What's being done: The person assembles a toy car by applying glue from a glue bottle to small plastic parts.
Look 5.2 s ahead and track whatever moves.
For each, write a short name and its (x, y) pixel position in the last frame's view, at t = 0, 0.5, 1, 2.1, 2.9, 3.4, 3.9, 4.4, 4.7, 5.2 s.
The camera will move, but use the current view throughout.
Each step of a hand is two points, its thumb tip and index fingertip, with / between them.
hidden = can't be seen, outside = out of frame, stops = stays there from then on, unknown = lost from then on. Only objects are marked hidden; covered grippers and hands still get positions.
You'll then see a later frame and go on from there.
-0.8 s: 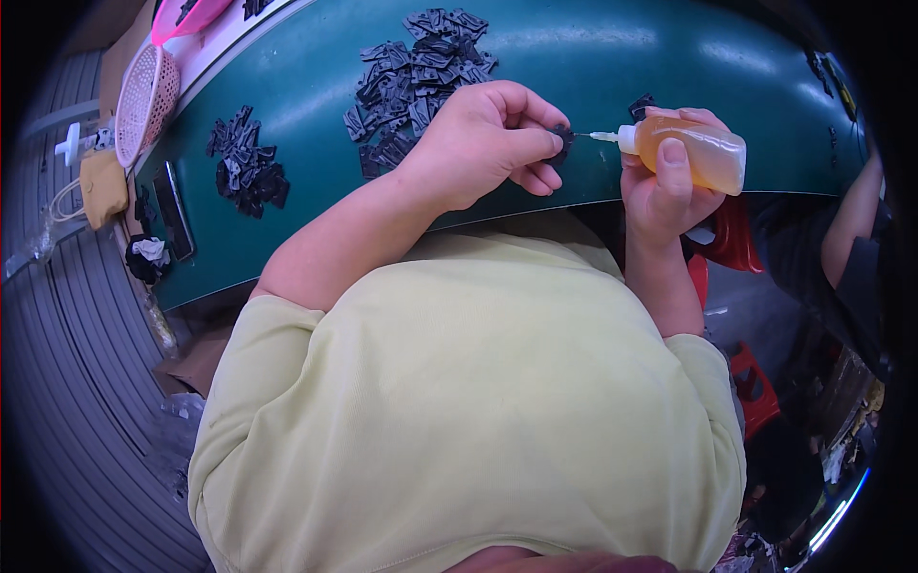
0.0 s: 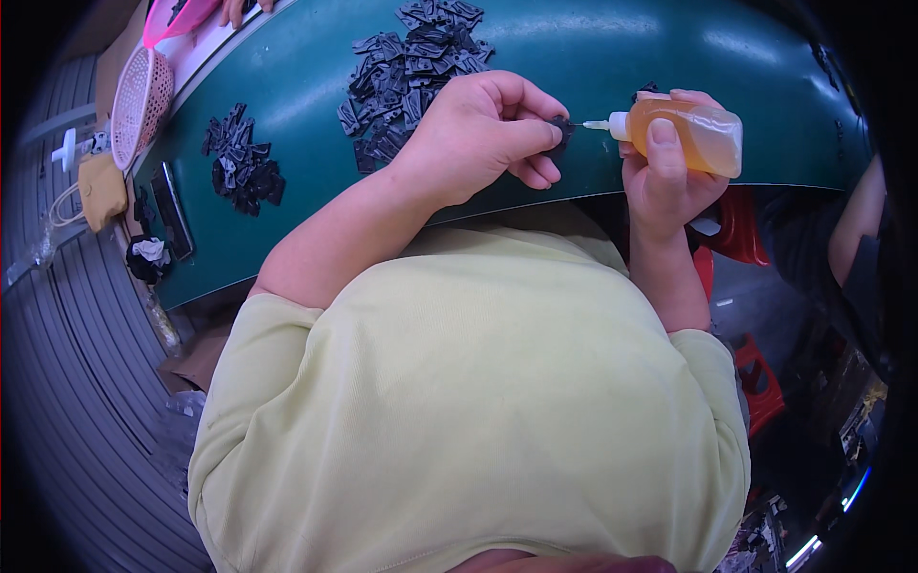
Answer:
glue bottle with amber liquid: (683, 136) (683, 149) (670, 150) (746, 130) (740, 136) (714, 155) (703, 149) (714, 154) (697, 159) (687, 157)
small black plastic part: (561, 132) (560, 136) (558, 138) (637, 9) stops
small black plastic part: hidden hidden hidden hidden (342, 88) (585, 133) stops
left hand: (559, 130)/(562, 120) (561, 124)/(562, 118) (560, 126)/(562, 122) outside (325, 81)/(347, 65) (585, 148)/(581, 114) (584, 148)/(580, 122) (582, 135)/(579, 118) stops
right hand: (658, 121)/(679, 95) (662, 142)/(678, 100) (647, 141)/(666, 104) (746, 128)/(735, 100) (745, 135)/(734, 102) (699, 144)/(717, 109) (683, 137)/(704, 108) (700, 141)/(714, 109) (675, 152)/(697, 114) (664, 146)/(683, 112)

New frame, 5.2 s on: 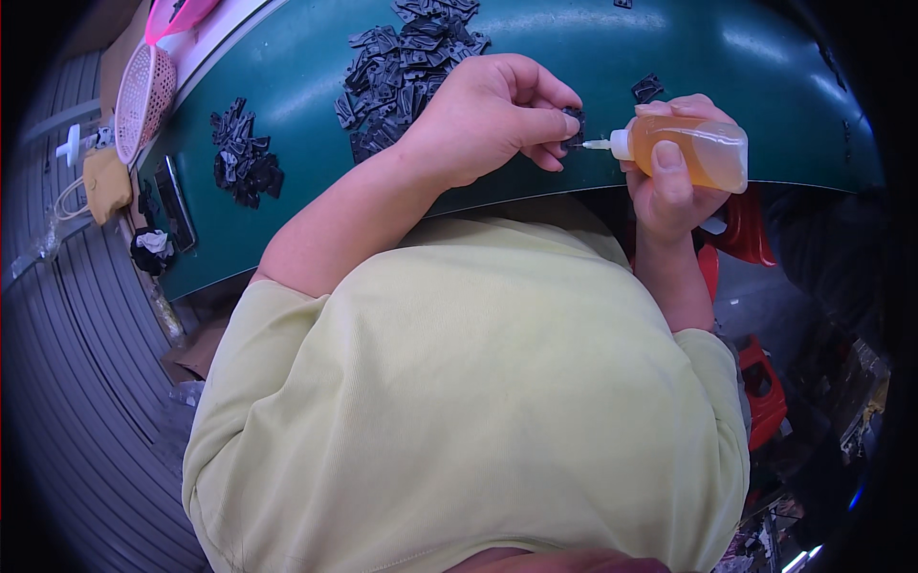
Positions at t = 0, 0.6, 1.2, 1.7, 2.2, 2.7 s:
glue bottle with amber liquid: (686, 150) (746, 142) (744, 134) (744, 134) (723, 138) (704, 139)
small black plastic part: (572, 126) outside outside stops
small black plastic part: hidden hidden (467, 8) (551, 62) (573, 103) (576, 115)
left hand: (577, 122)/(576, 108) outside (456, 5)/outside (556, 57)/(566, 42) (580, 116)/(584, 99) (581, 127)/(579, 105)
right hand: (661, 139)/(682, 103) (747, 140)/(739, 106) (744, 132)/(737, 99) (741, 128)/(736, 98) (712, 125)/(722, 95) (680, 125)/(704, 96)

